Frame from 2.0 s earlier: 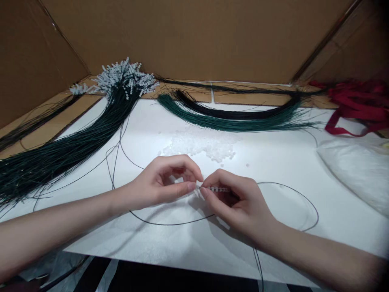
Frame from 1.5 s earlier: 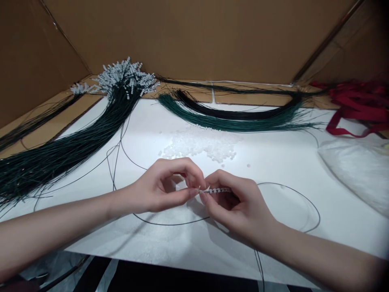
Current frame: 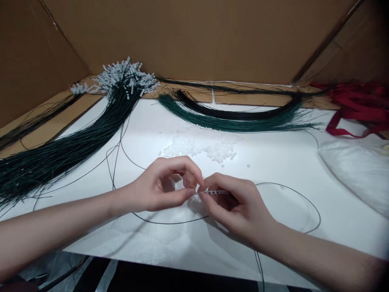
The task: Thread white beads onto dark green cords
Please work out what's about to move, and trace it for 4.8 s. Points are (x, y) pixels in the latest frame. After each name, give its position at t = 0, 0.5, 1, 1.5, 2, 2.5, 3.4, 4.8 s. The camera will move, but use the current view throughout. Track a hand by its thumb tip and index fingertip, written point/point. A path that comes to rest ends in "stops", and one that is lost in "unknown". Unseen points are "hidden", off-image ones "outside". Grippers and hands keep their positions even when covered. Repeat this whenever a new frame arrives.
small white bead: hidden hidden hidden hidden hidden (184, 157) (185, 164) (196, 185)
left hand: (194, 194)/(201, 187) (198, 184)/(201, 183) (198, 188)/(199, 182) (198, 195)/(198, 188) (184, 164)/(188, 160) (181, 157)/(183, 159) (181, 160)/(184, 165) (195, 187)/(197, 177)
right hand: (204, 198)/(203, 203) (205, 199)/(207, 204) (205, 196)/(207, 201) (203, 197)/(206, 203) (204, 198)/(209, 202) (204, 193)/(206, 201) (205, 192)/(206, 201) (205, 188)/(208, 198)

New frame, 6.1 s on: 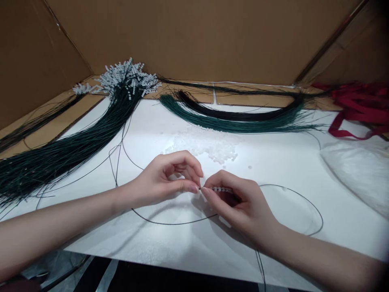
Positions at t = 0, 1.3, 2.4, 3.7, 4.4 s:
right hand: (206, 191)/(208, 201) (207, 193)/(209, 198) (206, 194)/(206, 190) (206, 196)/(207, 196) (206, 199)/(209, 198)

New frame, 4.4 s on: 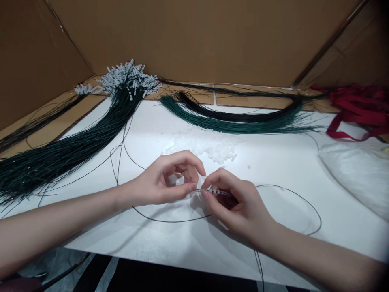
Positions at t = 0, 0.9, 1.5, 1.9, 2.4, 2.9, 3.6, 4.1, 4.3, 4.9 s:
dark green cord with white beads: (215, 191) (214, 191) (214, 191) (214, 191) (214, 190) (214, 192) (204, 188) stops
left hand: (198, 189)/(203, 175) (198, 183)/(203, 178) (198, 185)/(203, 177) (198, 184)/(204, 176) (199, 186)/(203, 175) (198, 176)/(206, 174) (202, 177)/(198, 184) (202, 180)/(195, 191) (202, 178)/(195, 191) (205, 185)/(196, 191)
right hand: (205, 197)/(209, 197) (206, 193)/(207, 195) (206, 193)/(207, 194) (205, 192)/(207, 193) (205, 193)/(206, 197) (206, 194)/(205, 199) (206, 190)/(206, 196) stops

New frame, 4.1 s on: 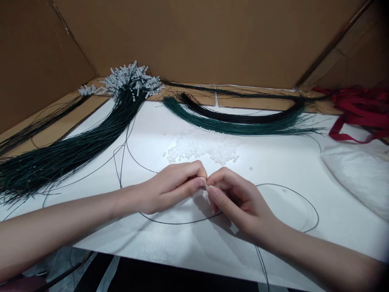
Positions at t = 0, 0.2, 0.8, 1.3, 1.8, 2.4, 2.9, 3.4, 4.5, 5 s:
dark green cord with white beads: (207, 187) (207, 187) (207, 189) (208, 192) (208, 191) (208, 192) (208, 193) (209, 192) (214, 196) (215, 193)
left hand: (206, 181)/(198, 192) (205, 179)/(199, 192) (208, 186)/(199, 192) (209, 185)/(195, 192) (209, 184)/(194, 193) (210, 186)/(199, 198) (210, 184)/(205, 205) (210, 184)/(204, 203) (207, 188)/(193, 200) (209, 194)/(201, 195)
right hand: (210, 190)/(209, 196) (210, 189)/(209, 197) (209, 191)/(210, 198) (208, 188)/(207, 195) (208, 188)/(210, 195) (209, 188)/(214, 188) (210, 190)/(213, 190) (208, 194)/(211, 190) (202, 202)/(208, 191) (204, 202)/(208, 180)

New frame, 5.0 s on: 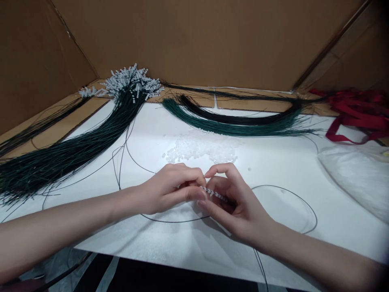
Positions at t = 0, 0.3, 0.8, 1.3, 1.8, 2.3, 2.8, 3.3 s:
dark green cord with white beads: (213, 193) (212, 195) (211, 196) (211, 196) (210, 198) (211, 198) (204, 180) (241, 81)
left hand: (207, 194)/(199, 195) (208, 212)/(206, 190) (205, 199)/(204, 194) (205, 199)/(206, 196) (207, 201)/(209, 198) (204, 199)/(205, 197) (198, 183)/(195, 179) (234, 219)/(240, 185)
right hand: (202, 202)/(206, 180) (198, 212)/(204, 172) (203, 210)/(204, 164) (204, 213)/(203, 165) (205, 212)/(202, 166) (203, 212)/(201, 167) (208, 200)/(203, 192) (242, 142)/(222, 175)

